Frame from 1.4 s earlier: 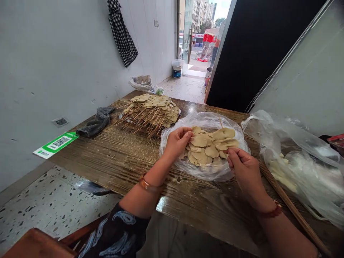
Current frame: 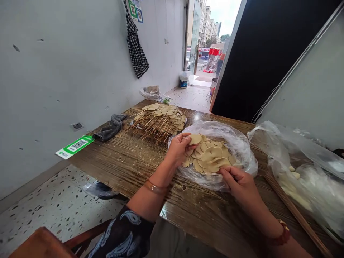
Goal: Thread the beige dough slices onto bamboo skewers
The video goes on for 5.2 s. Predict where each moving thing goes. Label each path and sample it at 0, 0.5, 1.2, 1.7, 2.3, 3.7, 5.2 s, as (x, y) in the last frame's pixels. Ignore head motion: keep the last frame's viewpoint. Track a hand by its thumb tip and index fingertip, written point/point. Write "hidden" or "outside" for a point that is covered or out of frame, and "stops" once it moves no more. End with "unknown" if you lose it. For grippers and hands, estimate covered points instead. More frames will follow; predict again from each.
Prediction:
bamboo skewer with dough slices: (213, 158) (206, 162) (206, 162) (206, 162) (207, 161) (208, 158) (207, 158)
beige dough slice: (195, 139) (189, 135) (192, 137) (193, 137) (194, 138) (197, 140) (200, 145)
left hand: (194, 137)/(191, 136) (189, 135)/(184, 135) (192, 137)/(188, 137) (193, 139)/(190, 139) (194, 139)/(189, 138) (197, 140)/(192, 140) (206, 144)/(207, 145)
right hand: (221, 171)/(222, 181) (215, 176)/(215, 184) (215, 174)/(214, 183) (215, 173)/(215, 183) (215, 174)/(213, 181) (215, 173)/(214, 181) (216, 171)/(211, 175)

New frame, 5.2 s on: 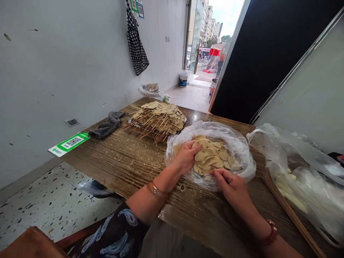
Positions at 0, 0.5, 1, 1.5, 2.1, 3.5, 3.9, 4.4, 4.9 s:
bamboo skewer with dough slices: (206, 159) (213, 152) (211, 152) (208, 152) (210, 152) (233, 143) (229, 145) (217, 150) (204, 159)
beige dough slice: (199, 145) (208, 142) (207, 142) (204, 141) (205, 141) (231, 130) (226, 132) (212, 136) (196, 148)
beige dough slice: hidden hidden hidden hidden hidden hidden hidden (194, 138) (181, 131)
left hand: (206, 145)/(207, 145) (213, 153)/(214, 149) (215, 156)/(216, 150) (215, 155)/(216, 150) (218, 159)/(217, 152) (196, 147)/(198, 144) (197, 149)/(199, 149) (193, 137)/(188, 135) (182, 132)/(177, 131)
right hand: (215, 172)/(210, 175) (222, 167)/(215, 172) (220, 168)/(214, 171) (217, 170)/(212, 173) (219, 170)/(213, 172) (239, 160)/(231, 160) (236, 161)/(228, 161) (227, 167)/(220, 168) (216, 177)/(210, 177)

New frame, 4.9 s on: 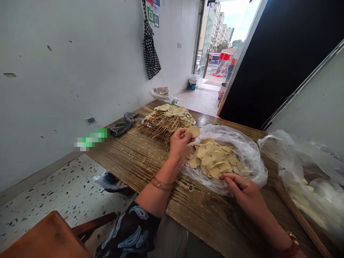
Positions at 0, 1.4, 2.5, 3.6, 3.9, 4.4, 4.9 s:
beige dough slice: (193, 132) (200, 135) (198, 135) (200, 137) (201, 137) (204, 139) (205, 141)
left hand: (194, 133)/(189, 131) (200, 136)/(195, 136) (199, 135)/(194, 136) (200, 137)/(196, 137) (201, 137)/(196, 138) (205, 141)/(200, 142) (207, 140)/(206, 142)

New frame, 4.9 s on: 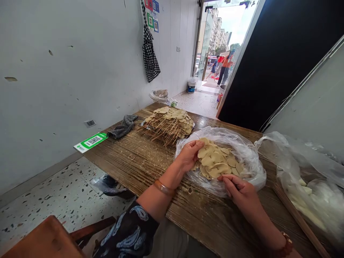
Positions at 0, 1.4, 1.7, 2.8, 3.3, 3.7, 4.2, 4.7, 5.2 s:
bamboo skewer with dough slices: (212, 161) (209, 161) (208, 162) (211, 157) (217, 153) (215, 152) (216, 152) (216, 153) (213, 151)
beige dough slice: (206, 151) (202, 155) (202, 156) (207, 150) (213, 144) (211, 144) (211, 144) (213, 143) (208, 141)
beige dough slice: (203, 143) (197, 145) (197, 146) (203, 142) (209, 136) (208, 136) (208, 136) (209, 135) (204, 133)
left hand: (205, 143)/(204, 144) (205, 147)/(199, 146) (204, 148)/(199, 145) (209, 146)/(210, 139) (217, 152)/(220, 151) (221, 154)/(225, 154) (222, 155)/(225, 158) (224, 157)/(228, 160) (220, 153)/(222, 155)
right hand: (223, 178)/(218, 180) (222, 185)/(217, 179) (222, 185)/(216, 180) (222, 178)/(216, 178) (226, 176)/(220, 176) (225, 177)/(220, 177) (226, 177)/(220, 180) (226, 176)/(225, 185) (225, 177)/(221, 181)

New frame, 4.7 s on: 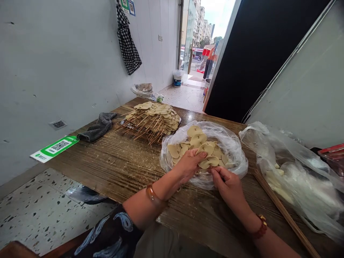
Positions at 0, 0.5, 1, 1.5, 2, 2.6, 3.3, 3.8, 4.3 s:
bamboo skewer with dough slices: (202, 148) (199, 147) (201, 146) (198, 150) (194, 152) (196, 154) (192, 152) (200, 149) (198, 148)
beige dough slice: (198, 139) (194, 137) (196, 136) (194, 139) (189, 143) (192, 144) (188, 144) (197, 141) (195, 137)
beige dough slice: (195, 131) (190, 129) (192, 128) (189, 131) (183, 135) (188, 137) (182, 136) (192, 130) (192, 129)
left hand: (209, 152)/(214, 155) (205, 149)/(207, 151) (213, 158)/(212, 153) (191, 136)/(192, 137) (186, 136)/(186, 136) (189, 137)/(190, 137) (192, 140)/(188, 135) (203, 150)/(200, 142) (203, 149)/(199, 143)
right hand: (212, 170)/(211, 179) (211, 172)/(208, 176) (213, 171)/(209, 176) (211, 173)/(207, 175) (209, 176)/(205, 180) (209, 174)/(206, 179) (209, 173)/(203, 176) (209, 173)/(206, 174) (208, 173)/(205, 174)

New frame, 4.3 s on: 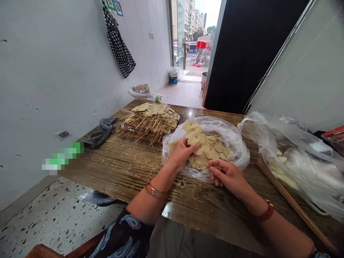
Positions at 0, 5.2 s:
left hand: (202, 144)/(198, 139) (189, 137)/(193, 138)
right hand: (209, 167)/(207, 168) (182, 128)/(184, 129)

